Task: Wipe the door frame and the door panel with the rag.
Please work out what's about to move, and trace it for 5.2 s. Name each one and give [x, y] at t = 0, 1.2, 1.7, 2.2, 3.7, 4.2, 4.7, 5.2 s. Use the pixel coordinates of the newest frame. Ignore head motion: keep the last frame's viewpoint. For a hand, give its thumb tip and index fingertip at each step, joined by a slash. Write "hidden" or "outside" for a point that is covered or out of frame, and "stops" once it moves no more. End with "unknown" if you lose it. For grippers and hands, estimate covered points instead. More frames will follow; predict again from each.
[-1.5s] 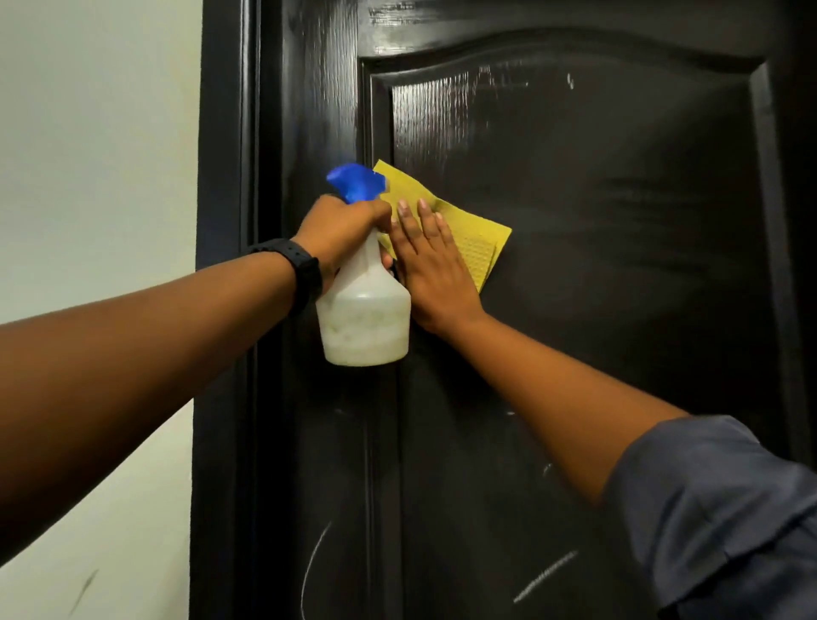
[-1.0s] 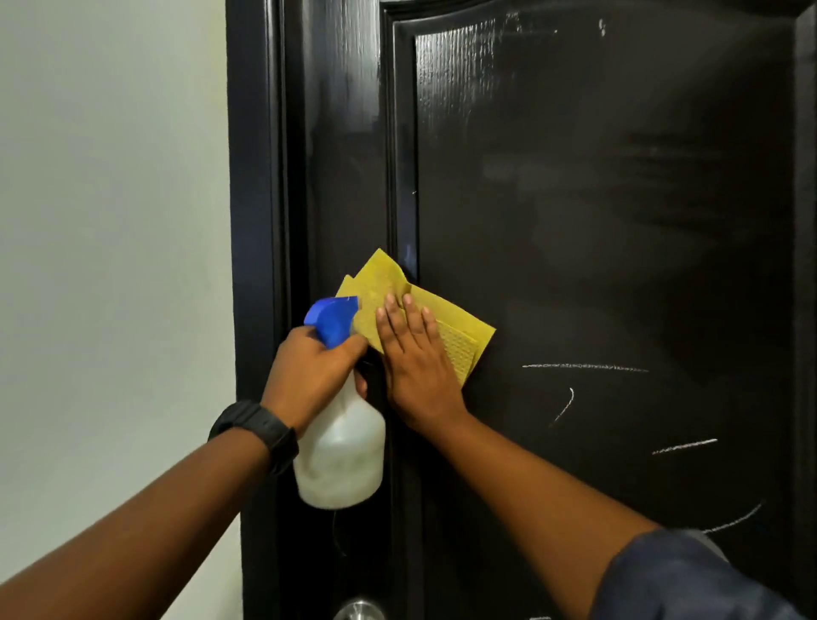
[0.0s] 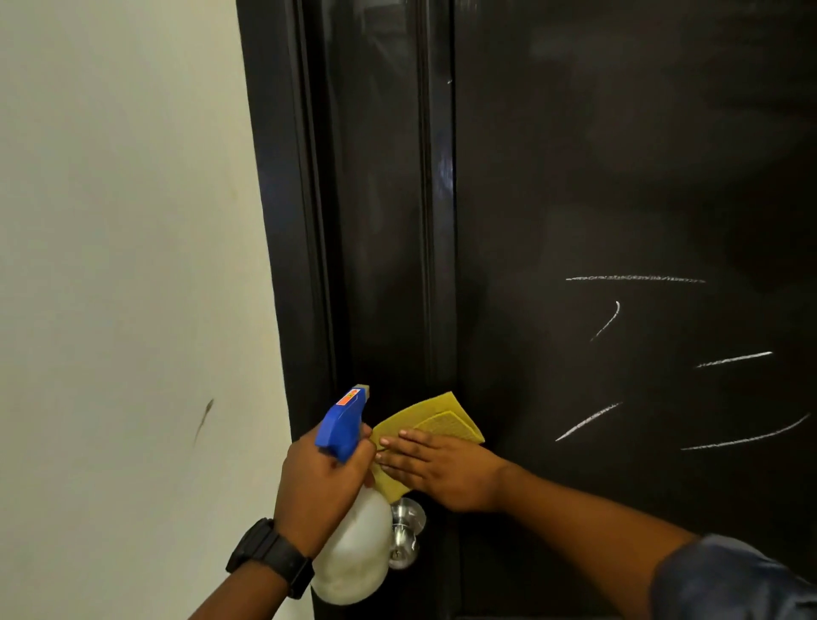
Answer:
spray bottle with blue trigger: [351, 508] [593, 376] [560, 365] [644, 384] outside outside outside [720, 443]
yellow rag: [424, 441] [737, 311] [687, 302] [727, 323] outside outside outside outside
left hand: [366, 437]/[369, 430] [610, 320]/[604, 337] [582, 304]/[581, 308] [675, 324]/[680, 313] outside outside outside [723, 393]/[737, 375]
right hand: [421, 479]/[386, 454] [698, 338]/[725, 290] [642, 307]/[671, 272] [732, 351]/[701, 315] outside outside outside [771, 391]/[805, 369]

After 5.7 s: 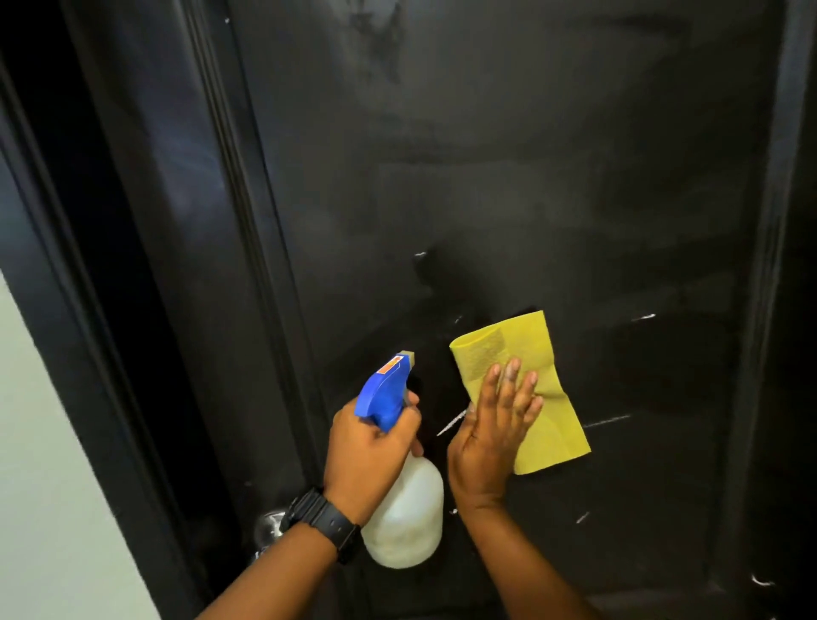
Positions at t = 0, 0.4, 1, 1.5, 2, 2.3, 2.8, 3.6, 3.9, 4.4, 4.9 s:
spray bottle with blue trigger: [400, 470] [332, 496] [320, 458] [267, 373] [322, 399] [386, 416] [580, 454] [593, 528] [549, 543] [518, 572] [519, 553]
yellow rag: [521, 391] [428, 434] [411, 297] [370, 66] [466, 216] [630, 195] [697, 350] [699, 379] [669, 391] [646, 413] [667, 435]
left hand: [414, 409]/[423, 392] [350, 429]/[358, 410] [333, 398]/[339, 385] [276, 304]/[285, 286] [343, 329]/[348, 308] [397, 349]/[408, 329] [588, 401]/[603, 380] [600, 472]/[595, 479] [561, 485]/[552, 495] [536, 510]/[535, 502] [546, 539]/[544, 536]
right hand: [477, 401]/[501, 362] [408, 476]/[375, 447] [445, 312]/[387, 315] [341, 129]/[329, 66] [490, 249]/[446, 227] [591, 242]/[601, 190] [663, 387]/[672, 346] [654, 403]/[683, 370] [625, 413]/[657, 383] [606, 431]/[628, 395] [610, 436]/[639, 393]

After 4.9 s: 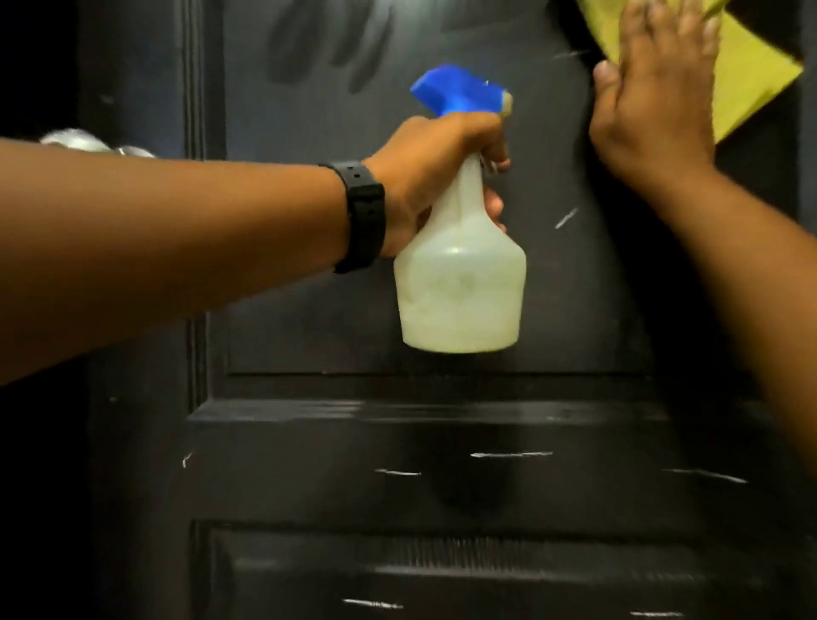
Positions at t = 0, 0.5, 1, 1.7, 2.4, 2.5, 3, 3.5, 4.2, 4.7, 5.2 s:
spray bottle with blue trigger: [460, 230] [512, 198] [511, 181] [350, 219] [199, 307] [191, 317] [319, 319] [498, 340] [507, 335] [514, 410] [546, 432]
yellow rag: [696, 51] [672, 37] [672, 35] [538, 91] [326, 194] [329, 194] [431, 201] [769, 186] outside outside outside
left hand: [499, 165]/[499, 174] [544, 127]/[543, 134] [557, 101]/[549, 113] [387, 154]/[383, 161] [239, 240]/[235, 249] [233, 247]/[229, 252] [361, 250]/[350, 250] [539, 271]/[536, 273] [547, 270]/[542, 276] [558, 341]/[550, 340] [588, 351]/[579, 360]
right hand: [608, 64]/outside [598, 68]/[635, 0] [601, 66]/outside [471, 107]/[493, 52] [276, 236]/[270, 177] [278, 242]/[272, 186] [428, 256]/[385, 218] [736, 249]/[711, 193] [756, 219]/[780, 187] [778, 231]/[790, 212] [752, 248]/[771, 184]

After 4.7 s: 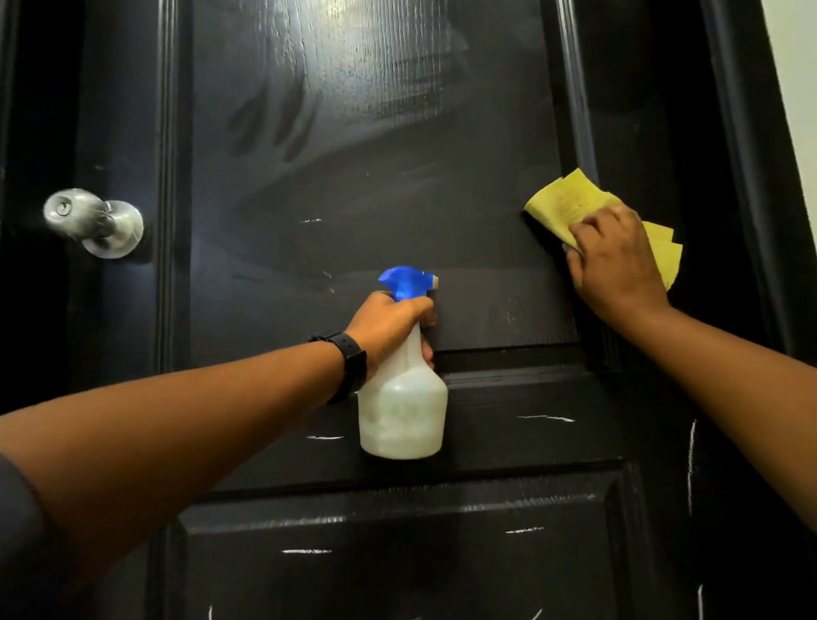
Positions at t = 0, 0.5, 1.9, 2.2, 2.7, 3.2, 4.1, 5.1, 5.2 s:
spray bottle with blue trigger: [403, 373] [428, 389] [46, 285] outside [7, 207] [9, 202] [31, 371] [27, 529] [24, 531]
yellow rag: [604, 230] [604, 249] [262, 178] [227, 150] [224, 147] [158, 141] [227, 289] [174, 387] [174, 388]
left hand: [430, 322]/[425, 322] [452, 329]/[448, 336] [81, 223]/[79, 228] [41, 165]/[44, 169] [54, 166]/[59, 166] [43, 163]/[49, 164] [85, 310]/[84, 304] [77, 440]/[65, 458] [68, 442]/[54, 461]
right hand: [570, 247]/[581, 235] [562, 259]/[567, 218] [208, 190]/[202, 146] [168, 171]/[155, 131] [171, 175]/[150, 133] [97, 182]/[67, 145] [193, 331]/[174, 297] [139, 450]/[120, 412] [134, 450]/[118, 410]

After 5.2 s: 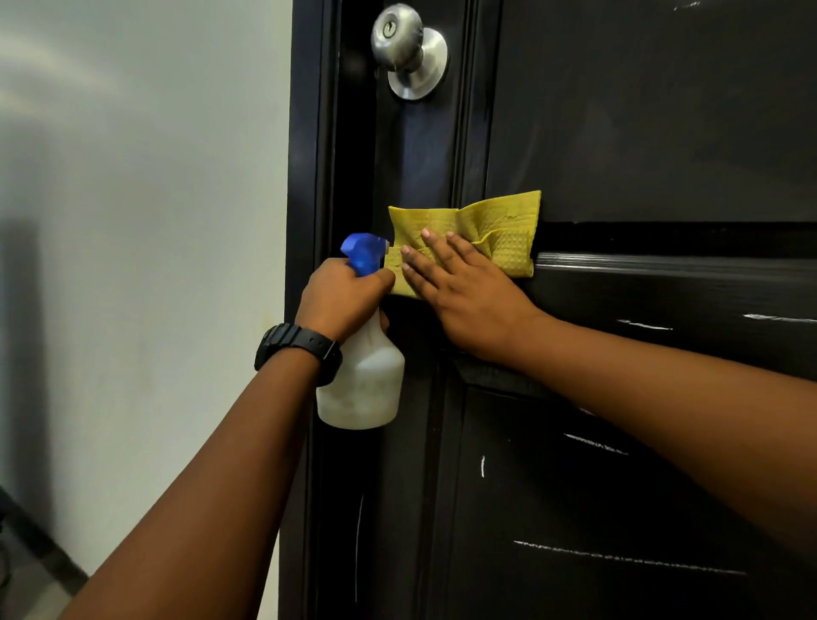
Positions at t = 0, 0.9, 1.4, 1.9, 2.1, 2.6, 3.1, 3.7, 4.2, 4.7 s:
spray bottle with blue trigger: [363, 341] [436, 385] [634, 442] outside outside outside outside outside outside outside
yellow rag: [463, 244] [515, 285] outside outside outside outside outside outside outside outside
left hand: [391, 274]/[378, 290] [463, 305]/[440, 325] [689, 358]/[654, 378] outside outside outside outside outside outside outside
right hand: [433, 297]/[411, 260] [501, 352]/[472, 311] outside outside outside outside outside outside outside outside

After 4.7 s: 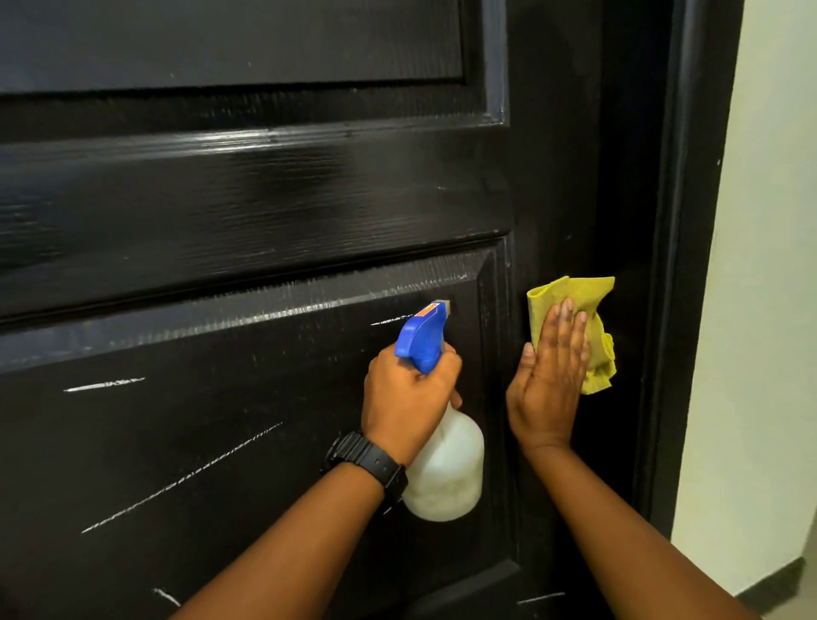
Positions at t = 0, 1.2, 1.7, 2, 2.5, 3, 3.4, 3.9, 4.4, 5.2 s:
spray bottle with blue trigger: [439, 422] [195, 494] outside outside outside outside outside [264, 574] [383, 561] [414, 601]
yellow rag: [573, 334] [364, 366] [352, 364] [340, 374] [186, 415] [84, 488] [221, 461] [474, 391] [573, 384] [573, 383]
left hand: [449, 349]/[450, 359] [216, 409]/[223, 395] outside/[14, 446] [11, 485]/[26, 458] outside outside [53, 525]/[71, 501] [290, 495]/[301, 469] [405, 491]/[410, 470] [442, 532]/[439, 528]
right hand: [533, 345]/[562, 306] [307, 373]/[335, 328] [305, 395]/[315, 330] [292, 388]/[312, 327] [124, 422]/[147, 358] [8, 563]/outside [203, 506]/[137, 477] [466, 420]/[435, 388] [543, 388]/[573, 354] [543, 394]/[568, 360]

